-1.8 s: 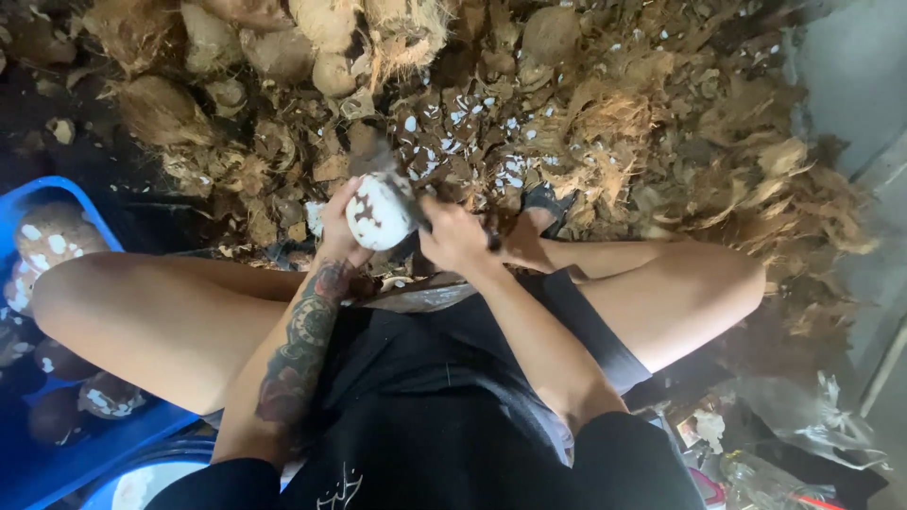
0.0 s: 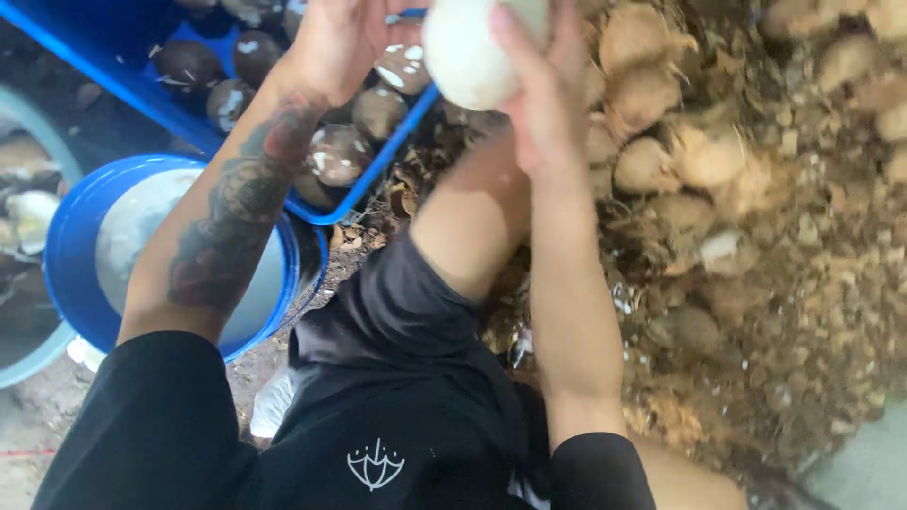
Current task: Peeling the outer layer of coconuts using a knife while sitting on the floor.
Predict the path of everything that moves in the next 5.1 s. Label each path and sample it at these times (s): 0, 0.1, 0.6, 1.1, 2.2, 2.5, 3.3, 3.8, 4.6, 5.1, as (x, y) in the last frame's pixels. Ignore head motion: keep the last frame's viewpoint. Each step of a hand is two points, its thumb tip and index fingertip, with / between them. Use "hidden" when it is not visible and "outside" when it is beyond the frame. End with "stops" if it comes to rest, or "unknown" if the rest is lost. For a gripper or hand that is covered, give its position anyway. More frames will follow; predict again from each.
white peeled coconut: (482, 45) (402, 46) (367, 118) (223, 205) stops
curved machete knife: hidden hidden hidden hidden (536, 319) (536, 319) (539, 307) (581, 264) (587, 275) (551, 306)
brown husked coconut: (480, 88) (480, 88) (480, 88) (480, 88) (480, 88) (440, 91) (460, 107) (493, 126) (506, 231) (497, 230)
right hand: (501, 35)/outside (395, 22)/outside (376, 118)/(381, 100) (391, 107)/(391, 104) (631, 274)/(628, 268) (533, 353)/(542, 352) (532, 345)/(545, 340) (566, 299)/(575, 302) (544, 331)/(535, 348) (520, 327)/(513, 335)

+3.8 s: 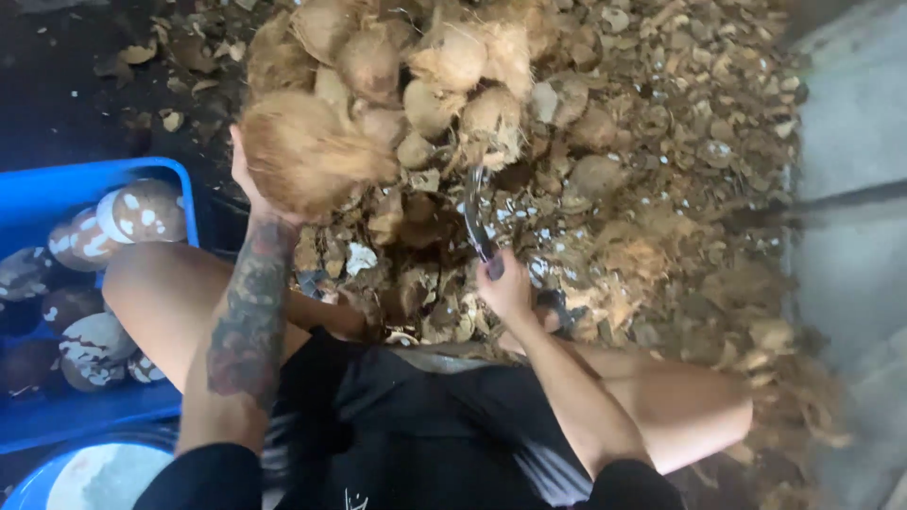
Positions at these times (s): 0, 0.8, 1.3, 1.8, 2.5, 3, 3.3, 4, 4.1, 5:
curved machete knife: (476, 227) (471, 256) (470, 278) hidden hidden hidden hidden (512, 307) stops
brown husked coconut: (302, 150) (389, 240) (383, 240) (396, 285) (411, 286) (420, 303) (432, 313) (459, 259) (462, 252) hidden
tuft of coconut husk: hidden hidden hidden (447, 296) (509, 235) (582, 208) hidden hidden hidden hidden
strip of husk fibre: hidden hidden hidden hidden hidden (495, 283) (524, 290) (699, 241) (727, 241) hidden
bunch of loose husk scraps: hidden hidden hidden hidden hidden hidden (604, 284) (604, 284) (604, 284) (652, 268)
left hand: (256, 117)/(296, 111) (343, 211)/(374, 210) (335, 223)/(367, 216) (380, 243)/(395, 252) (382, 251)/(412, 256) (389, 270)/(419, 267) (410, 283)/(427, 274) (457, 269)/(435, 236) (453, 267)/(427, 232) (681, 295)/(692, 266)
right hand: (477, 267)/(488, 264) (456, 328)/(455, 350) (450, 313)/(448, 322) (437, 306)/(453, 268) (502, 245)/(476, 251) (569, 223)/(527, 215) (523, 270)/(499, 306) (665, 238)/(665, 254) (689, 243)/(684, 249) (667, 292)/(676, 290)

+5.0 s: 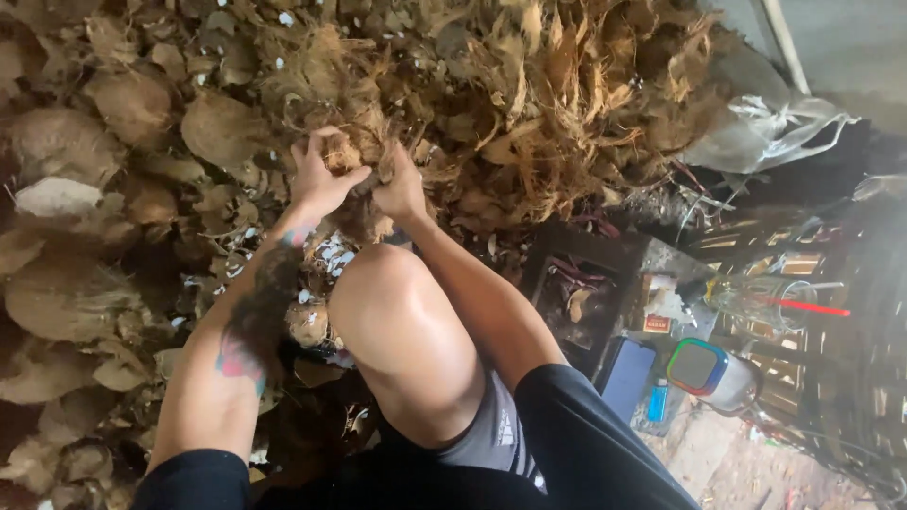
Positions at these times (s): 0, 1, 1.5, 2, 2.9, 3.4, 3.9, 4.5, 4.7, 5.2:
curved machete knife: (288, 406) (288, 406) (288, 406) (288, 406) (288, 406) (288, 406) (288, 406) (238, 370) (189, 399) outside
brown husked coconut: hidden hidden (262, 382) (262, 382) (262, 382) (232, 387) (197, 395) (163, 445) (185, 453) outside
bunch of loose husk scraps: (357, 146) (593, 85) (579, 98) (579, 98) (579, 98) (579, 98) hidden hidden hidden hidden
clump of husk fibre and shell scraps: hidden (368, 200) (375, 182) (444, 142) hidden hidden hidden hidden hidden hidden
left hand: (374, 166)/(342, 131) (359, 128)/(354, 97) (344, 190)/(341, 176) (329, 182)/(328, 163) (333, 186)/(319, 146) (258, 363)/(200, 324) (237, 384)/(175, 368) (93, 464)/(130, 418) (115, 475)/(152, 427) outside/(65, 492)
right hand: (379, 161)/(386, 142) (553, 98)/(615, 97) (363, 226)/(356, 182) (456, 155)/(462, 120) (436, 114)/(438, 103) (265, 286)/(259, 275) (301, 365)/(298, 317) (288, 369)/(287, 323) (240, 394)/(254, 352) outside

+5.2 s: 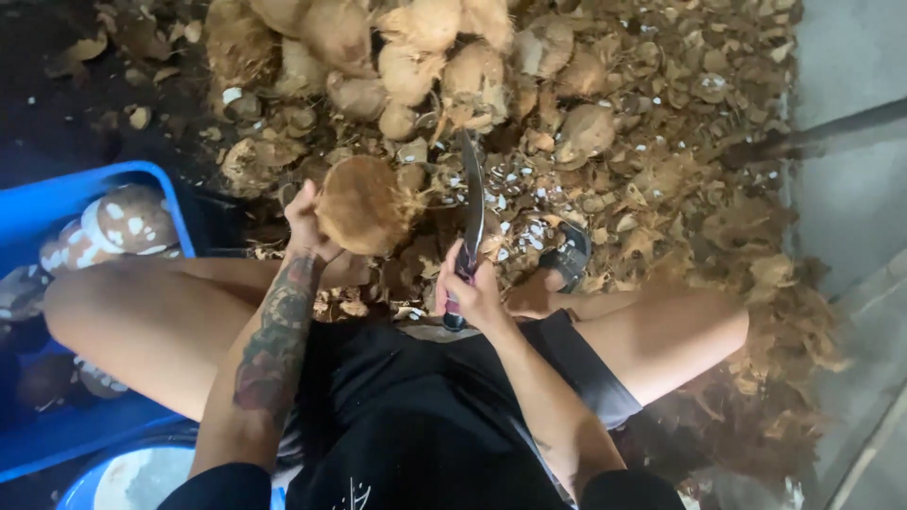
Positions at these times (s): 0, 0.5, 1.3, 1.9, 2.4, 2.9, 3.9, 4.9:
curved machete knife: (472, 220) (420, 263) (439, 256) (430, 257) (466, 266) (437, 296) (504, 316) (466, 250)
brown husked coconut: (363, 204) (374, 216) (380, 221) (372, 219) (370, 222) (363, 218) (378, 231) (383, 223)
left hand: (313, 175)/(352, 163) (344, 197)/(365, 188) (356, 209)/(365, 186) (330, 187)/(370, 186) (332, 185)/(370, 190) (318, 184)/(360, 186) (343, 198)/(372, 199) (345, 203)/(367, 203)
right hand: (444, 272)/(448, 269) (423, 315)/(431, 325) (438, 309)/(440, 321) (429, 327)/(433, 340) (453, 298)/(452, 298) (434, 319)/(436, 327) (437, 315)/(448, 314) (460, 312)/(460, 318)

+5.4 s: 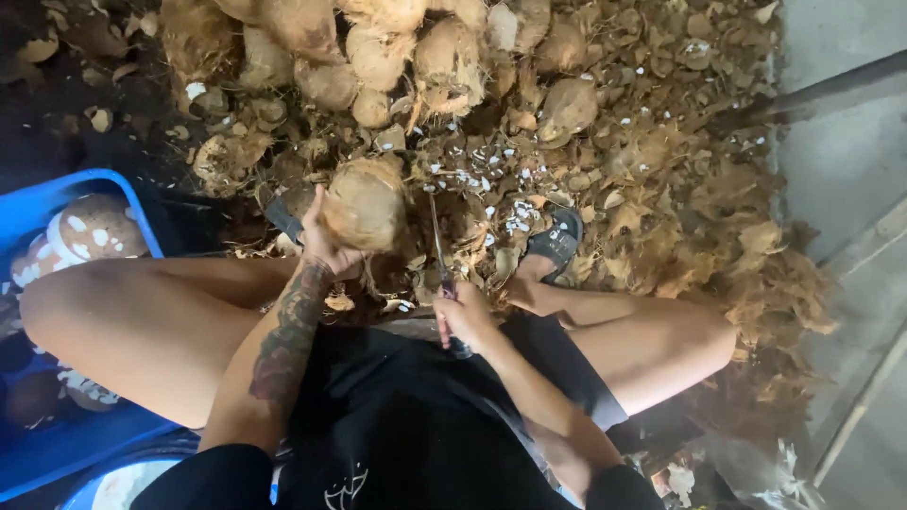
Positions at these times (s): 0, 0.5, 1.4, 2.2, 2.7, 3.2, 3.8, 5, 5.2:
curved machete knife: (439, 252) (409, 239) (627, 176) (474, 204) (440, 264) (435, 281) (433, 269) (408, 256) (482, 222)
brown husked coconut: (363, 204) (351, 194) (359, 185) (371, 210) (347, 218) (360, 211) (363, 216) (355, 210) (364, 199)
left hand: (320, 183)/(359, 187) (298, 178)/(329, 169) (308, 156)/(357, 154) (321, 187)/(362, 181) (315, 176)/(346, 174) (321, 179)/(353, 179) (325, 187)/(356, 187) stops
right hand: (435, 310)/(437, 325) (415, 312)/(423, 321) (460, 269)/(466, 261) (437, 260)/(438, 262) (442, 309)/(444, 315) (432, 304)/(434, 309) (429, 309)/(431, 317) (418, 313)/(426, 324) (419, 314)/(423, 328)

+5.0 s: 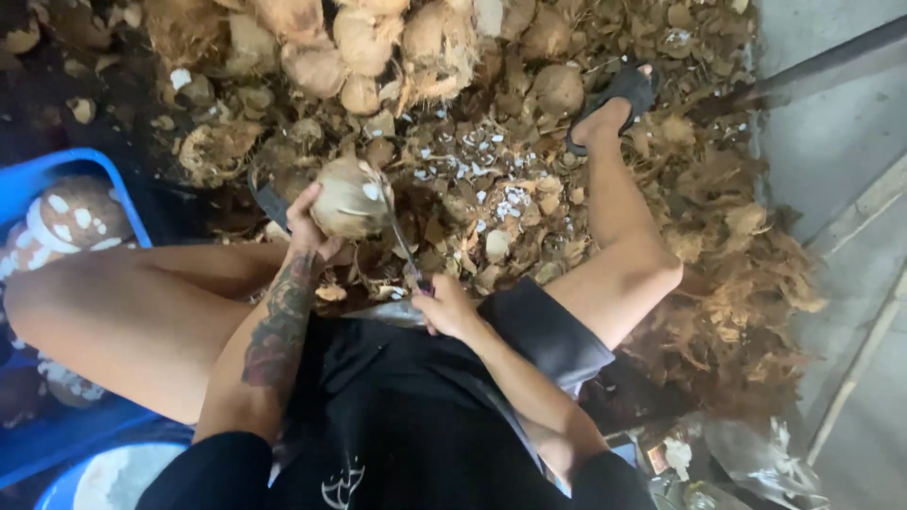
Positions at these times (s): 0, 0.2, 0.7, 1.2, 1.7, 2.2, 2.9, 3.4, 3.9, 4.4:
curved machete knife: (404, 244) (475, 208) (466, 209) (454, 221) (428, 252) (455, 260) (424, 245) (556, 350) (487, 237) (431, 224)
brown husked coconut: (350, 198) (358, 187) (365, 202) (352, 194) (354, 199) (355, 199) (356, 202) (359, 204) (367, 205) (370, 192)
left hand: (317, 182)/(340, 176) (318, 177)/(344, 177) (315, 179)/(355, 174) (292, 174)/(340, 163) (322, 167)/(346, 170) (309, 172)/(344, 172) (314, 167)/(347, 173) (324, 178)/(354, 183) (338, 180)/(359, 184) (328, 174)/(363, 169)
right hand: (415, 302)/(422, 312) (412, 303)/(416, 318) (448, 280)/(449, 294) (452, 285)/(453, 291) (428, 292)/(433, 305) (444, 276)/(430, 289) (432, 296)/(438, 305) (436, 286)/(436, 290) (428, 292)/(436, 290) (423, 285)/(429, 285)

